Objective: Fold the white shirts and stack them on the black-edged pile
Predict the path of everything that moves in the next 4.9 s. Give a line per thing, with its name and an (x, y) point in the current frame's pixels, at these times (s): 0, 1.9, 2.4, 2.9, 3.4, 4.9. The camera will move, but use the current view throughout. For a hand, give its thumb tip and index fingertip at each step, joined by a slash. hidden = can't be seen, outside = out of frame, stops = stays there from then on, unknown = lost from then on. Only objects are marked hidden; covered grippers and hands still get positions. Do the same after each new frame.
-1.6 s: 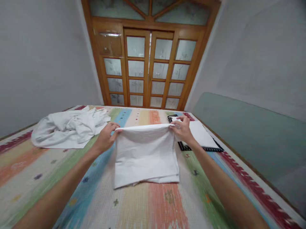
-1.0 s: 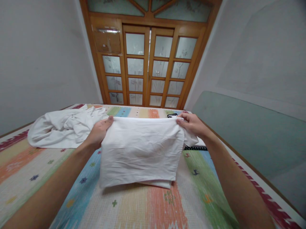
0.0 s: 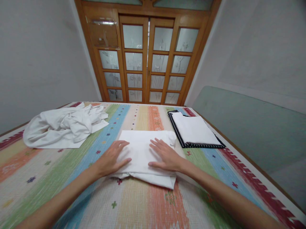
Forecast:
left hand: (129, 158)/(130, 145) (136, 162)/(135, 164) (159, 151)/(158, 141) (149, 144)/(147, 135) (149, 143)/(146, 135) unknown
right hand: (151, 165)/(149, 146) (177, 158)/(167, 158) (155, 138)/(154, 133) (154, 141)/(156, 132) (171, 129)/(172, 130) (166, 132)/(167, 128)

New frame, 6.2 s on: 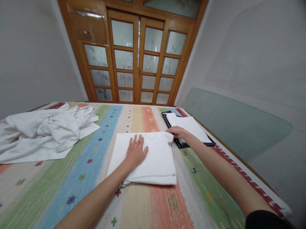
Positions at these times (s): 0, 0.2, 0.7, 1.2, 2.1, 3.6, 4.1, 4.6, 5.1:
right hand: (164, 132)/(167, 131) (164, 132)/(167, 129) (164, 136)/(165, 129) (165, 135)/(166, 130) (165, 137)/(167, 131) (173, 143)/(170, 140) (173, 146)/(171, 142) (170, 148)/(172, 138) (174, 147)/(169, 139)

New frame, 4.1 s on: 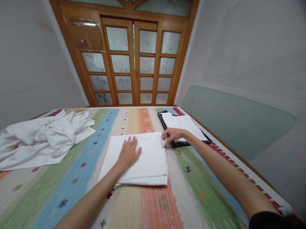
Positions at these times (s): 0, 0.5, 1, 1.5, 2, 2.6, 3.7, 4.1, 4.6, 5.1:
folded white shirt: (139, 158) (138, 159) (138, 159) (138, 159) (136, 158) (139, 158) (133, 158) (132, 158) (135, 158) (136, 158)
left hand: (139, 148)/(137, 140) (139, 148)/(137, 140) (140, 148)/(137, 140) (140, 148)/(138, 140) (166, 138)/(163, 133) (154, 133)/(156, 129) (162, 131)/(162, 129) (163, 131)/(163, 130) (157, 131)/(155, 131) (161, 132)/(161, 128)
right hand: (166, 146)/(164, 142) (163, 149)/(165, 138) (166, 147)/(162, 139) (163, 143)/(158, 134) (170, 137)/(162, 129) (164, 133)/(159, 129) (161, 132)/(159, 133) stops

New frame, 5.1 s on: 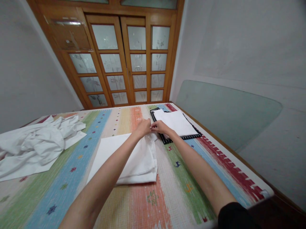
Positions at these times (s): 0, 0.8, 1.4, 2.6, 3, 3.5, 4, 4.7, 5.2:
folded white shirt: (126, 158) (125, 159) (125, 160) (126, 160) (126, 160) (126, 160) (127, 157) (128, 152) (128, 157)
left hand: (151, 130)/(150, 126) (146, 136)/(147, 136) (145, 136)/(147, 136) (145, 136)/(147, 137) (151, 145)/(151, 137) (137, 140)/(138, 133) (127, 135)/(124, 135) (111, 149)/(105, 156) (109, 167)/(108, 171)
right hand: (151, 130)/(150, 131) (153, 130)/(149, 131) (151, 131)/(148, 132) (149, 132)/(147, 133) (149, 127)/(144, 123) (150, 143)/(150, 135) (122, 191)/(116, 173) (154, 145)/(148, 144) (149, 148)/(152, 140)

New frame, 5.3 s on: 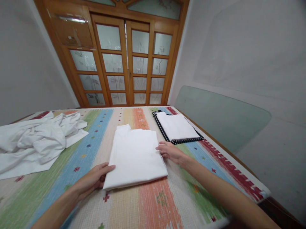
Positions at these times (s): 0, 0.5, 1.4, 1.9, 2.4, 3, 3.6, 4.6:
folded white shirt: (136, 157) (135, 152) (164, 129) (177, 121) (178, 125) stops
left hand: (118, 166)/(118, 167) (118, 152)/(120, 155) (150, 137)/(149, 125) (167, 126)/(164, 116) (169, 129)/(165, 120) (169, 127)/(163, 120) (179, 132)/(175, 123) (178, 140)/(174, 131)
right hand: (155, 149)/(156, 145) (152, 149)/(152, 146) (175, 128)/(176, 121) (187, 120)/(188, 115) (186, 124)/(187, 120) (185, 123)/(188, 120) (179, 122)/(179, 118) (179, 129)/(179, 124)

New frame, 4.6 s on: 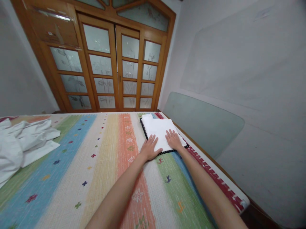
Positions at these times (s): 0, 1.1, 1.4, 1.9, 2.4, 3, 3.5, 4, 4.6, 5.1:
crumpled white shirt: (18, 140) (18, 140) outside outside (67, 148) (75, 147) (80, 147) (100, 141) (107, 125) (110, 149)
left hand: (164, 150)/(160, 140) (66, 145)/(66, 137) (13, 148)/outside (23, 133)/(20, 132) (117, 149)/(116, 151) (93, 144)/(93, 142) (68, 161)/(62, 153) (54, 159)/(64, 150) (17, 135)/(47, 114) (78, 140)/(81, 138)
right hand: (166, 136)/(166, 131) (114, 149)/(115, 142) (114, 149)/(115, 142) (114, 149)/(115, 142) (120, 139)/(117, 145) (121, 150)/(120, 149) (126, 146)/(123, 145) (145, 128)/(142, 128) (164, 100)/(161, 97) (135, 134)/(134, 134)

